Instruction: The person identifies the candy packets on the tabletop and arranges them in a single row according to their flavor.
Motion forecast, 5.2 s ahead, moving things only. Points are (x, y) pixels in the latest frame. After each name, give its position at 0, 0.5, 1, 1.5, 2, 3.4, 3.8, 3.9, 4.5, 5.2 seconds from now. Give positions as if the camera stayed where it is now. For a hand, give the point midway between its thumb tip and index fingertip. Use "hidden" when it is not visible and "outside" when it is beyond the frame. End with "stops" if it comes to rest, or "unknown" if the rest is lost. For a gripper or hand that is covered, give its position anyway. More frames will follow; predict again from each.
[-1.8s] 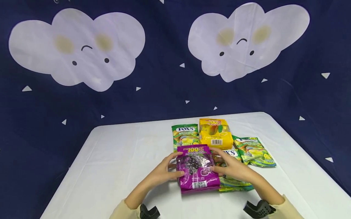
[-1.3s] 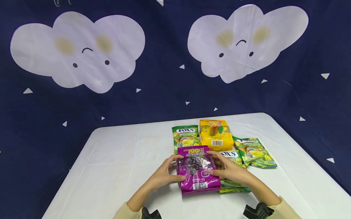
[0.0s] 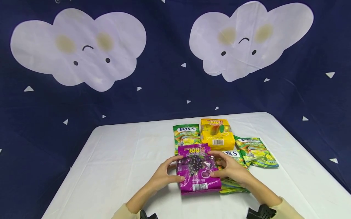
purple grape candy packet: (199, 168) (192, 166) (177, 161) (160, 159) (145, 156) (128, 152) stops
left hand: (184, 166) (179, 165) (163, 162) (147, 159) (132, 155) (114, 152) (114, 152) (114, 152) (114, 154) (113, 148)
right hand: (209, 163) (204, 161) (188, 156) (171, 154) (156, 151) (139, 149) (140, 149) (140, 149) (140, 150) (145, 151)

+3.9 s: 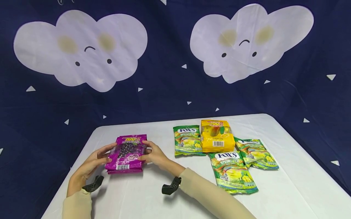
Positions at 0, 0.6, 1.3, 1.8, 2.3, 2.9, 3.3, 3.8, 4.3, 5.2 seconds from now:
left hand: (115, 152) (114, 154) (113, 149) (122, 142) (153, 144) (171, 144) (178, 142) (187, 139) (197, 138) (206, 134)
right hand: (140, 150) (140, 150) (145, 152) (160, 147) (173, 145) (192, 141) (202, 136) (213, 130) (226, 126) (230, 131)

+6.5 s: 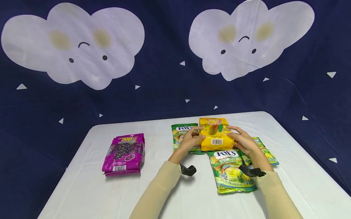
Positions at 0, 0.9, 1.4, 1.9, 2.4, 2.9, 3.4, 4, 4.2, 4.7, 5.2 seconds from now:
yellow mango candy packet: (216, 134) (216, 134) (215, 133) (212, 134) (207, 135) (202, 138) (196, 140) (189, 144) (185, 147) (174, 150) (165, 153)
left hand: (205, 132) (205, 132) (203, 131) (200, 132) (195, 133) (190, 135) (183, 138) (176, 143) (171, 145) (160, 148) (152, 151)
right hand: (228, 130) (227, 131) (227, 132) (225, 133) (220, 133) (215, 134) (209, 137) (203, 140) (198, 142) (187, 144) (177, 147)

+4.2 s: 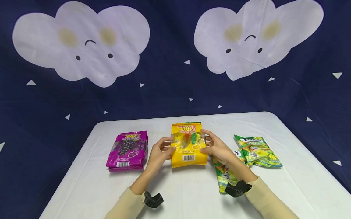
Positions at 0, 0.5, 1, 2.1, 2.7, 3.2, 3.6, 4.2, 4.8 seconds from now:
yellow mango candy packet: (188, 145) (177, 148) (168, 150) (162, 152) stops
left hand: (174, 143) (164, 146) (155, 148) (149, 150) (150, 151) (150, 151) (149, 151) (178, 144) (190, 139)
right hand: (201, 140) (189, 142) (180, 145) (174, 146) (174, 147) (174, 147) (175, 147) (186, 142) (199, 134)

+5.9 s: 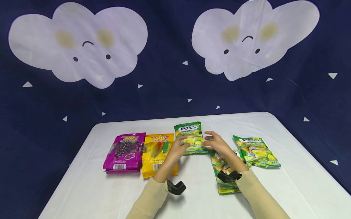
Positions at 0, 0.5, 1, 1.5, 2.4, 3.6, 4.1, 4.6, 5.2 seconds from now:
green Fox's candy packet: (190, 138) (193, 139) (194, 139) (194, 138) (195, 139) (195, 144) (195, 147) (194, 150) (192, 153)
left hand: (189, 140) (189, 140) (187, 138) (186, 137) (185, 139) (184, 143) (183, 146) (184, 149) (183, 151)
right hand: (204, 138) (207, 140) (208, 141) (208, 139) (210, 136) (209, 140) (209, 143) (207, 146) (204, 150)

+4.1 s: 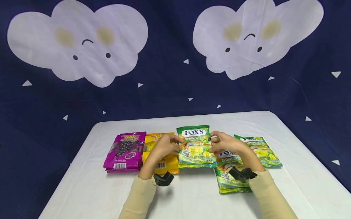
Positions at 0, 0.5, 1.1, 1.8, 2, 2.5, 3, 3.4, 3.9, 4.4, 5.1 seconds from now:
left hand: (184, 146) (184, 148) (183, 150) (182, 151) (181, 150) (192, 153) (208, 166) (215, 167) (218, 170) stops
right hand: (209, 143) (208, 145) (205, 149) (205, 150) (205, 149) (206, 152) (220, 155) (237, 156) (246, 161) (245, 164) (244, 164)

